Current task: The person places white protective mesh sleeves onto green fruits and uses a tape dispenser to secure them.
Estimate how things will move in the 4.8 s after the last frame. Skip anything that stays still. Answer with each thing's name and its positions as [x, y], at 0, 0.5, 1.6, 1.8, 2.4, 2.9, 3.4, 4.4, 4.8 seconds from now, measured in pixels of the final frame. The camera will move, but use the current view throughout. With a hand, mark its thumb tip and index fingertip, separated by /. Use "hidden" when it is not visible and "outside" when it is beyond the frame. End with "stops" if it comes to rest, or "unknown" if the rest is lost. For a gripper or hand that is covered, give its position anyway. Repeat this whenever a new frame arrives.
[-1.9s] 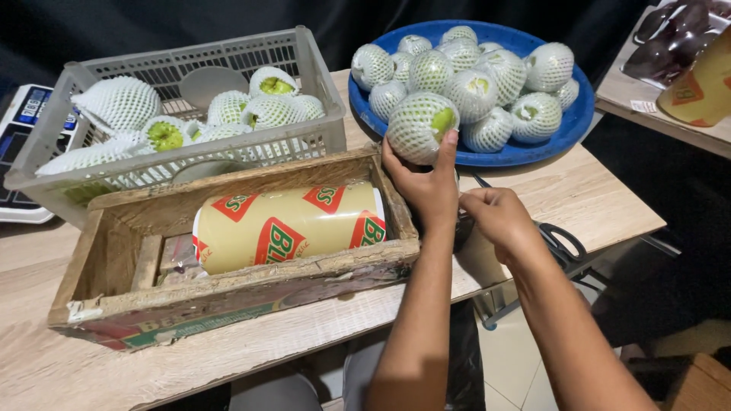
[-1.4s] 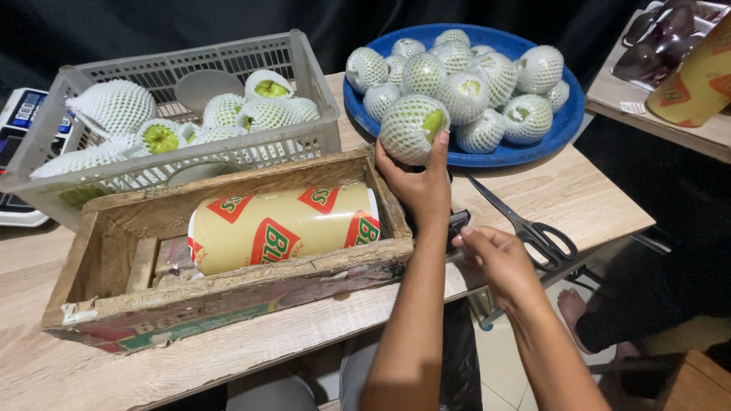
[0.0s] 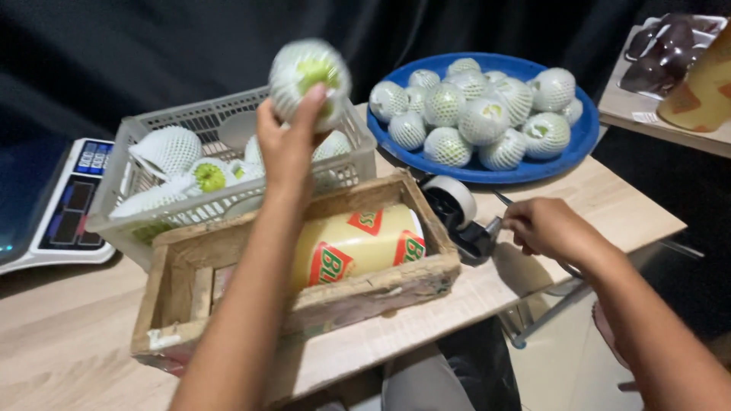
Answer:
green guava in white mesh and clear film: [310, 83] [279, 137] [276, 141] [279, 144] [282, 145] [283, 144] [281, 142] [282, 144] [291, 145]
left hand: [318, 91]/[298, 93] [300, 142]/[263, 111] [291, 139]/[266, 109] [287, 134]/[269, 110] [294, 143]/[269, 113] [294, 136]/[269, 116] [284, 133]/[263, 113] [299, 154]/[268, 117] [308, 168]/[277, 119]
right hand: [508, 222]/[505, 238] [310, 151]/[276, 105] [294, 152]/[274, 114] [298, 153]/[278, 117] [305, 140]/[286, 120] [307, 148]/[284, 115] [301, 144]/[293, 114] [310, 153]/[297, 121] [289, 150]/[306, 122]

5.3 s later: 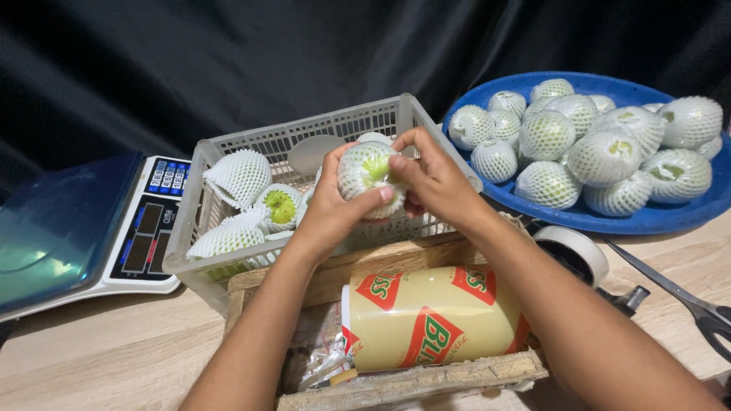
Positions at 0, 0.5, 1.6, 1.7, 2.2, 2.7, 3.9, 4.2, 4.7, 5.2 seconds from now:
green guava in white mesh and clear film: [371, 178] [364, 176] [455, 139] [455, 119] [542, 44] [532, 80] [517, 40] stops
green guava in white mesh sleeve: hidden hidden hidden hidden [397, 210] [397, 210] [361, 208] [368, 154] [375, 120] [330, 112]
left hand: [394, 190]/[359, 144] [340, 151]/[352, 146] [375, 176]/[358, 144] [376, 178]/[368, 148] [372, 203]/[383, 199] [361, 210]/[369, 202] [312, 155]/[318, 147] [315, 147]/[317, 136] [389, 149]/[347, 105] [290, 95]/[333, 110]
right hand: [392, 158]/[390, 150] [383, 183]/[382, 146] [388, 175]/[402, 135] [404, 153]/[419, 119] [515, 73]/[556, 38] [515, 82]/[547, 70] [352, 229]/[350, 192] [347, 162]/[356, 139] [407, 100]/[369, 125] [384, 116]/[367, 103]

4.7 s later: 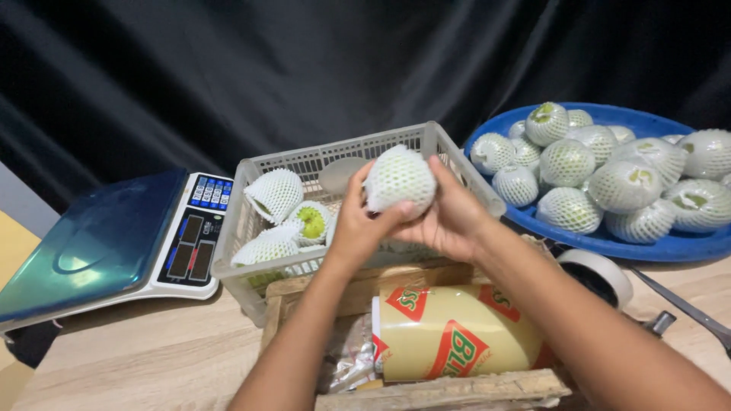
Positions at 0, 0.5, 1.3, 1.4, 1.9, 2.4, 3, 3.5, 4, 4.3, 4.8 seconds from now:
green guava in white mesh sleeve: [400, 183] [359, 178] [362, 183] [364, 184] [369, 182] [369, 179] [368, 176] [375, 171] stops
left hand: [410, 202]/[370, 156] [319, 151]/[357, 161] [329, 145]/[365, 167] [328, 145]/[363, 166] [331, 144]/[353, 158] [379, 175]/[352, 136] [360, 162]/[355, 154] [382, 185]/[356, 158] [379, 171]/[362, 152] [377, 169]/[365, 155] [384, 185]/[358, 143]
right hand: [428, 156]/[391, 176] [407, 171]/[390, 159] [384, 200]/[371, 145] [380, 205]/[372, 145] [369, 201]/[379, 146] [393, 170]/[391, 154] [374, 207]/[368, 131] [385, 191]/[386, 134] [387, 203]/[387, 107] [390, 200]/[387, 133] [408, 173]/[390, 137]

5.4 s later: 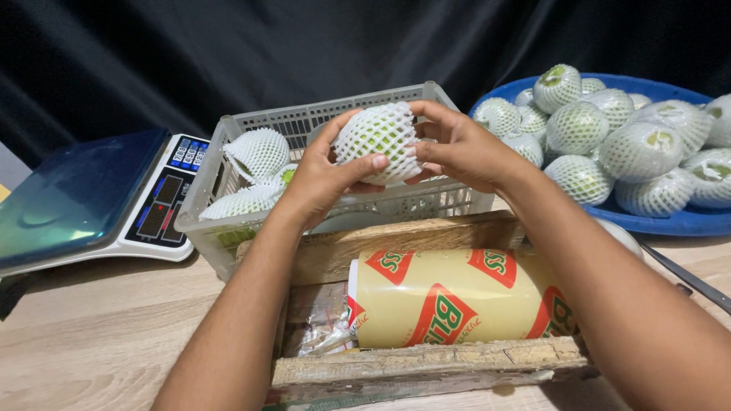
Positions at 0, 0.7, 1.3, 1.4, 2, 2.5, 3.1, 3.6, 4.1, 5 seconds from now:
green guava in white mesh sleeve: [378, 144] [378, 145] [376, 144] [376, 144] [377, 140] [377, 147] [381, 149] [383, 148] [385, 150] [552, 166]
left hand: [385, 160]/[360, 111] [385, 149]/[364, 117] [380, 142]/[363, 120] [377, 138]/[362, 121] [386, 160]/[359, 128] [389, 156]/[367, 126] [391, 151]/[375, 125] [390, 145]/[376, 125] [389, 143]/[377, 132] [439, 303]/[437, 226]
right hand: [404, 151]/[391, 110] [411, 146]/[394, 117] [414, 154]/[395, 100] [413, 155]/[391, 97] [411, 143]/[391, 112] [426, 103]/[403, 100] [383, 199]/[381, 112] [383, 188]/[381, 110] [383, 182]/[382, 114] [571, 159]/[543, 143]

